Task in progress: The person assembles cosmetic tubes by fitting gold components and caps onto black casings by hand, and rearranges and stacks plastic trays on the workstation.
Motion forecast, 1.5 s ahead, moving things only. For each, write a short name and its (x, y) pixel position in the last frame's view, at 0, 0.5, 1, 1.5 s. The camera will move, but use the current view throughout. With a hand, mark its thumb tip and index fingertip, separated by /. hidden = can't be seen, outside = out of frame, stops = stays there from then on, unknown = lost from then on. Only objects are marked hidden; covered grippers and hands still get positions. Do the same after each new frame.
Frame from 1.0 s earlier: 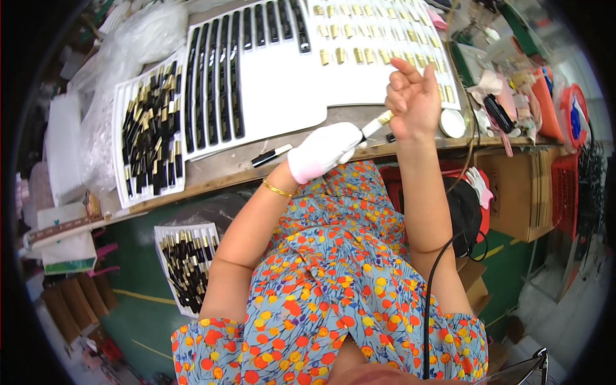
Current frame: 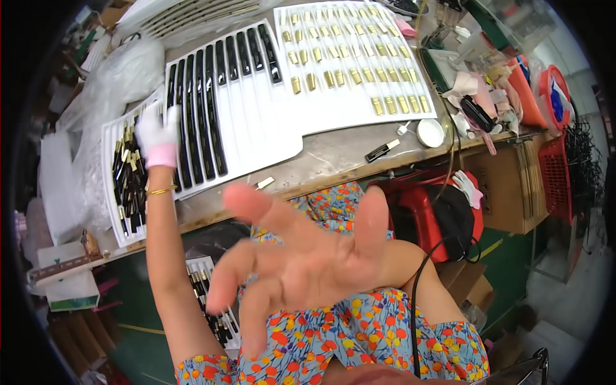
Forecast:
left hand: (173, 110)/(162, 103) (291, 82)/(302, 78) (290, 75)/(295, 72) (295, 97)/(310, 84)
right hand: (379, 188)/(224, 184) (448, 195)/(255, 230) (434, 143)/(381, 116) (374, 142)/(348, 121)

